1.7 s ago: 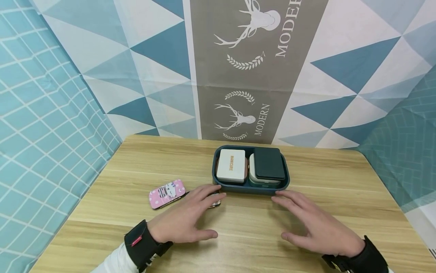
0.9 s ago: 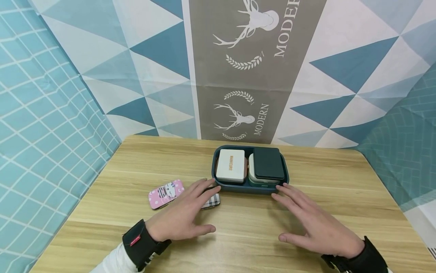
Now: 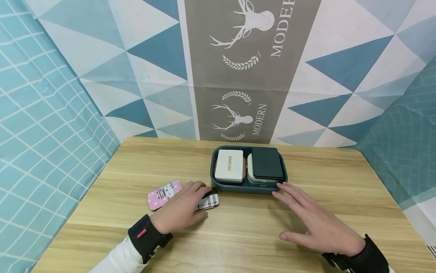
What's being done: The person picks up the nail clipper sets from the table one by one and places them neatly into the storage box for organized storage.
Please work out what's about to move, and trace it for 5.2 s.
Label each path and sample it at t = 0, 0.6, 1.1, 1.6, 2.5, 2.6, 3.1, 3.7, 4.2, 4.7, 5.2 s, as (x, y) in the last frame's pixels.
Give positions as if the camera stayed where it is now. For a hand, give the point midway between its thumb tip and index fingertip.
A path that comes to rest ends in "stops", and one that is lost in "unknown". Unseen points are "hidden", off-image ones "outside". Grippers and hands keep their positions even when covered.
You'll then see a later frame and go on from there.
black and white plaid nail clipper case: (204, 199) (204, 200) (204, 200) (201, 197) (205, 178) (206, 174) (214, 162) (225, 152) (230, 150) stops
left hand: (206, 202) (204, 203) (204, 203) (200, 199) (203, 180) (204, 177) (213, 164) (224, 154) (229, 152) (232, 152) (233, 152)

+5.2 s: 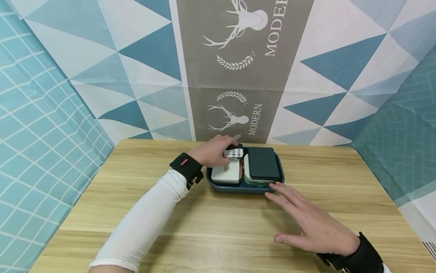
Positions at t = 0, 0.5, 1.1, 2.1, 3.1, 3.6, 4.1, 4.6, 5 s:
left hand: (229, 153) (229, 154) (231, 154) (231, 153) (226, 150) (219, 148) (216, 153) (211, 166) (206, 178)

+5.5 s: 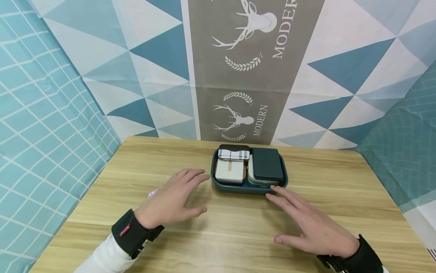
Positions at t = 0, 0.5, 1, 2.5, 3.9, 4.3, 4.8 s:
pink cartoon nail clipper case: (159, 193) (159, 193) (159, 193) (169, 192) (169, 192) (169, 190) (171, 183)
left hand: (204, 194) (198, 200) (183, 192) (166, 194) (165, 195) (164, 192) (167, 185)

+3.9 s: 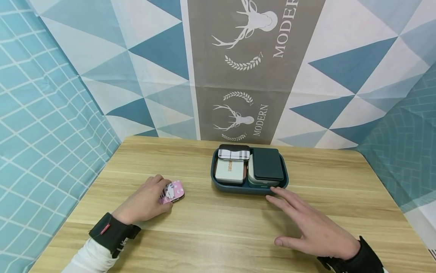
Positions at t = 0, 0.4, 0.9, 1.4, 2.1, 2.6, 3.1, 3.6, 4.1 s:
pink cartoon nail clipper case: (168, 194) (167, 191) (170, 185) (175, 178) (190, 168) (203, 162) (218, 160) (231, 164) (234, 166)
left hand: (165, 195) (164, 193) (167, 186) (172, 179) (187, 168) (201, 162) (216, 161) (230, 165) (233, 167)

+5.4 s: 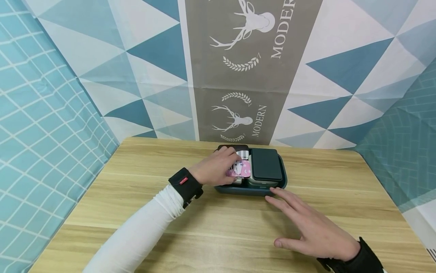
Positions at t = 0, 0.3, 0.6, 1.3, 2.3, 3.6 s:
left hand: (235, 170) (234, 170) (234, 170) (234, 170) (223, 168) (208, 179)

